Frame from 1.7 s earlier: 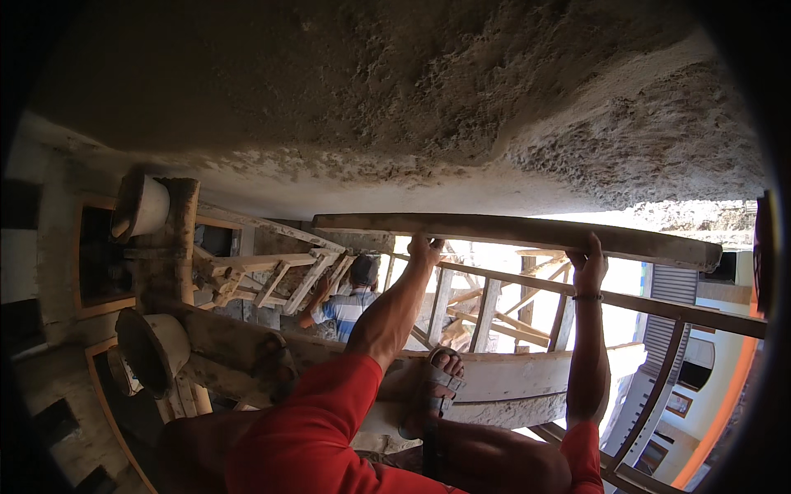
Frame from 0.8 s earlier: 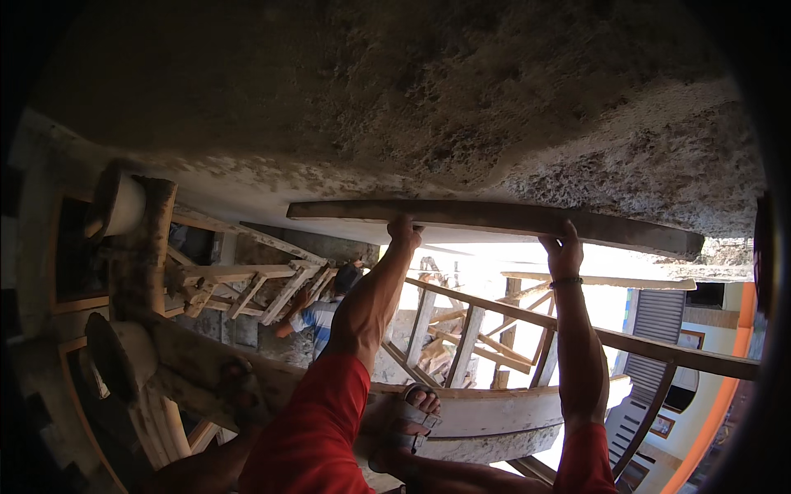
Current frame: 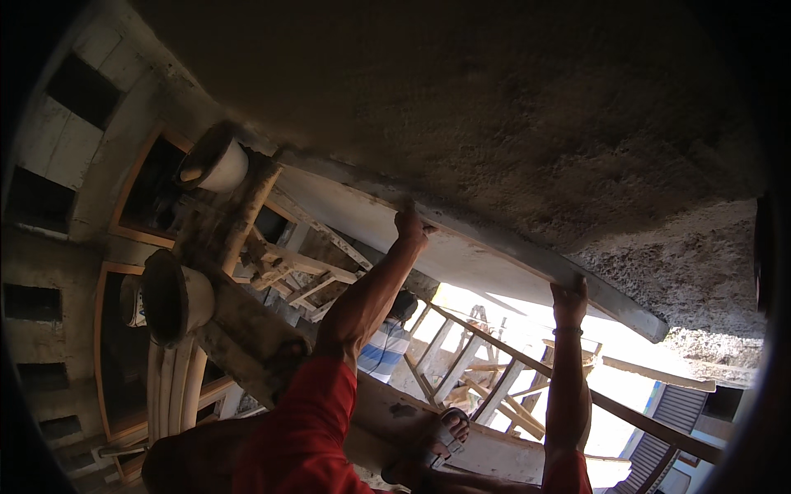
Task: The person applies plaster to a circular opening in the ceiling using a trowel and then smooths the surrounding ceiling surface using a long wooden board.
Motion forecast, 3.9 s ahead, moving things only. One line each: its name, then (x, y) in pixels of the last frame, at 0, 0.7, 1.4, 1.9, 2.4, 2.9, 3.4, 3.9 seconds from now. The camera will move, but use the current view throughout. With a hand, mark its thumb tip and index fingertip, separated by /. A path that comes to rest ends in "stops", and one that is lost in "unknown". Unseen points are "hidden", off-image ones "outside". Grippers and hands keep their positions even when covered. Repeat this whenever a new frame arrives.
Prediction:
long wooden screed board: (482, 235) (492, 228) (513, 219) (570, 208) (613, 187) (629, 211) (543, 246) hidden
left hand: (410, 194)/(419, 200) (412, 178)/(424, 181) (414, 142)/(422, 146) (465, 109)/(468, 115) (544, 89)/(532, 97) (563, 103)/(552, 107) (206, 108)/(259, 95) unknown
right hand: (553, 285)/(569, 275) (570, 282)/(588, 272) (585, 273)/(602, 262) (664, 274)/(663, 261) (686, 285)/(704, 271) (703, 321)/(713, 312) (724, 363)/(730, 352) unknown

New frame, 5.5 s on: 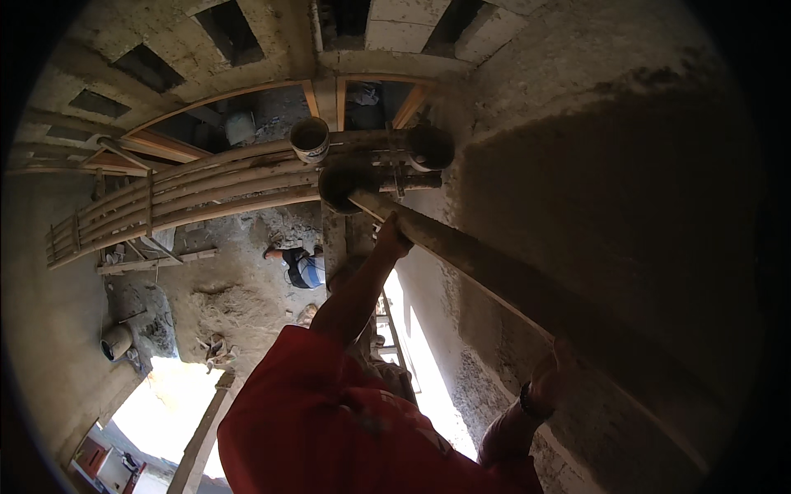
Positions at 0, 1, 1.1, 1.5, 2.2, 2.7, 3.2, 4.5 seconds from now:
long wooden screed board: (470, 259) (465, 307) (467, 311) (459, 337) (446, 302) (457, 294) (460, 292) (489, 273)
left hand: (391, 212)/(408, 214) (450, 241)/(451, 237) (457, 249)/(455, 244) (457, 294)/(457, 295) (449, 266)/(447, 266) (456, 249)/(456, 247) (461, 250)/(461, 249) (499, 197)/(498, 196)
right hand: (554, 342)/(577, 327) (472, 401)/(481, 402) (469, 402)/(477, 402) (458, 411)/(463, 412) (440, 352)/(447, 358) (452, 335)/(458, 343) (453, 337)/(460, 345) (485, 328)/(484, 323)

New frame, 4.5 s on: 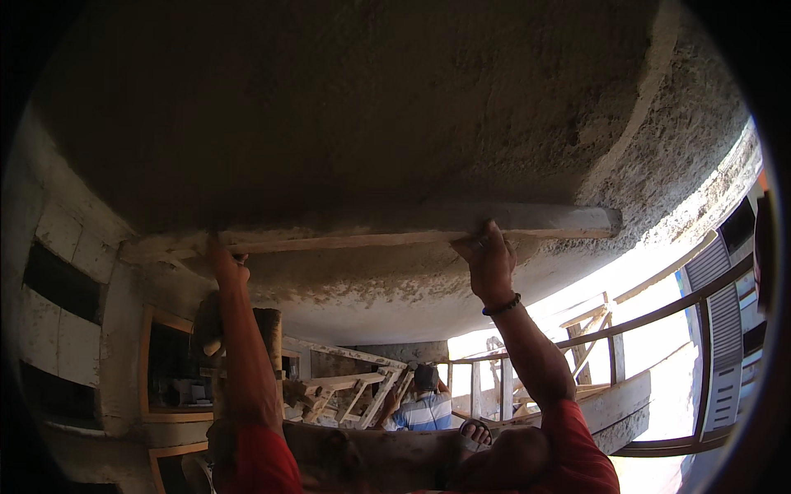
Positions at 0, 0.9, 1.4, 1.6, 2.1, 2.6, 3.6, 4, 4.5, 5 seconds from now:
long wooden screed board: (358, 231) (344, 213) (394, 147) (377, 149) (313, 193) (393, 72) (397, 184) (414, 269) (366, 294) (285, 451)
left hand: (214, 227)/(222, 228) (215, 234)/(212, 225) (220, 172)/(231, 173) (216, 166)/(229, 168) (167, 215)/(177, 210) (170, 136)/(187, 141) (183, 191)/(206, 189) (211, 261)/(229, 250) (171, 326)/(188, 312) (127, 411)/(145, 411)
right hand: (496, 222)/(485, 224) (488, 198)/(472, 203) (609, 129)/(583, 128) (606, 126)/(578, 125) (465, 168)/(453, 177) (620, 55)/(592, 56) (634, 189)/(649, 153) (595, 252)/(603, 228) (665, 248)/(672, 221) unknown

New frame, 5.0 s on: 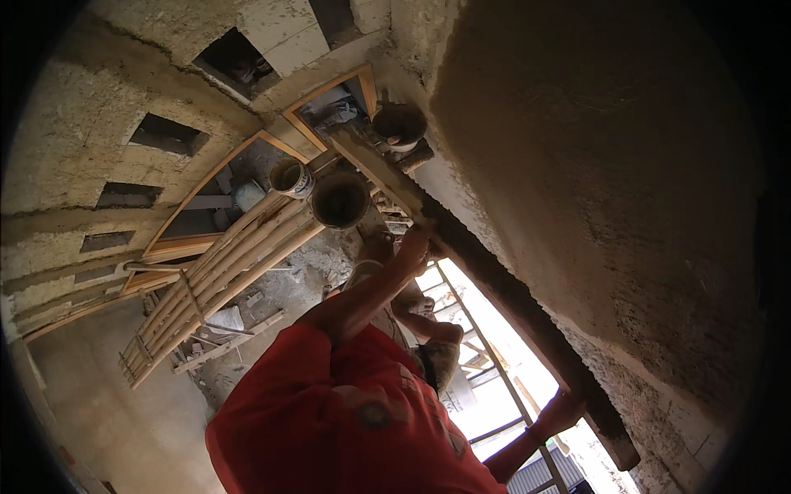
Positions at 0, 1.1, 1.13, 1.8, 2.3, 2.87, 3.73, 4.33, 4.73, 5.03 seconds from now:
long wooden screed board: (488, 282) (347, 152) (337, 154) (383, 144) (301, 157) (389, 181) (466, 205) (547, 273) (542, 285) (526, 259)
left hand: (432, 219)/(437, 224) (316, 203)/(332, 179) (314, 204)/(328, 179) (301, 169)/(312, 172) (290, 157)/(298, 108) (349, 201)/(343, 193) (363, 211)/(359, 210) (385, 180)/(400, 194) (429, 168)/(445, 173) (443, 135)/(451, 138)
right hand: (567, 387)/(576, 389) (335, 176)/(353, 154) (323, 175)/(340, 158) (316, 183)/(330, 166) (308, 168)/(316, 160) (326, 193)/(335, 167) (578, 195)/(683, 85) unknown

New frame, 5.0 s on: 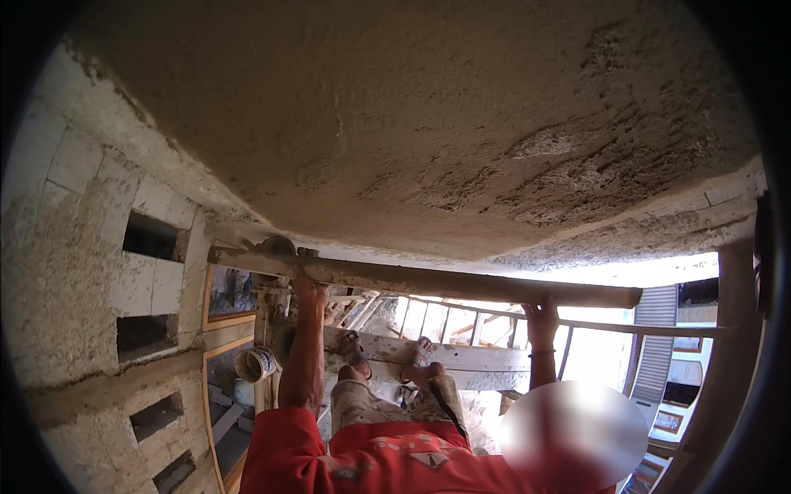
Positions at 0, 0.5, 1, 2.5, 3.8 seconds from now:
long wooden screed board: (420, 280) (380, 221) (444, 205) (406, 176) (482, 270)
left hand: (292, 264)/(300, 258) (250, 200)/(256, 193) (293, 179)/(295, 172) (219, 159)/(229, 149) (273, 242)/(284, 231)
right hand: (526, 297)/(534, 289) (454, 243)/(458, 237) (529, 234)/(540, 224) (516, 203)/(515, 196) (631, 277)/(646, 265)

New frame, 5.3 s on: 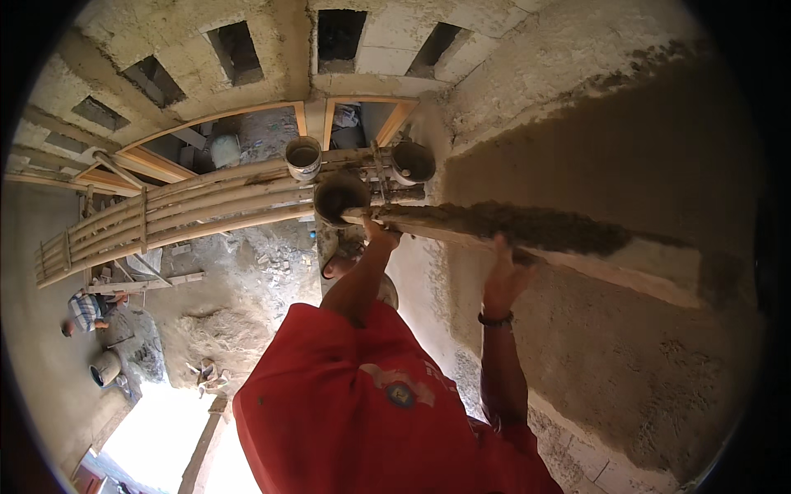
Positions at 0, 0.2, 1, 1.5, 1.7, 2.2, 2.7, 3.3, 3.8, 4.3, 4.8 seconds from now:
long wooden screed board: (476, 230) (460, 210) (467, 219) (494, 275) (500, 312) (546, 277) (575, 258) (635, 334) (618, 293) (682, 343) (661, 295)
left hand: (366, 211)/(383, 209) (353, 207)/(373, 205) (349, 193)/(353, 202) (384, 210)/(400, 212) (411, 218)/(422, 223) (514, 161)/(517, 165) (561, 139)/(566, 129) (641, 206)/(638, 203) (609, 134)/(608, 136) (697, 200)/(690, 195) (651, 126)/(645, 124)
right hand: (504, 250)/(515, 247) (453, 210)/(466, 209) (448, 223)/(451, 224) (586, 339)/(614, 318) (584, 402)/(597, 391) (550, 380)/(547, 373) (573, 344)/(571, 334) (613, 429)/(614, 421) (620, 376)/(613, 371) (653, 449)/(654, 437) (655, 395)/(646, 386)

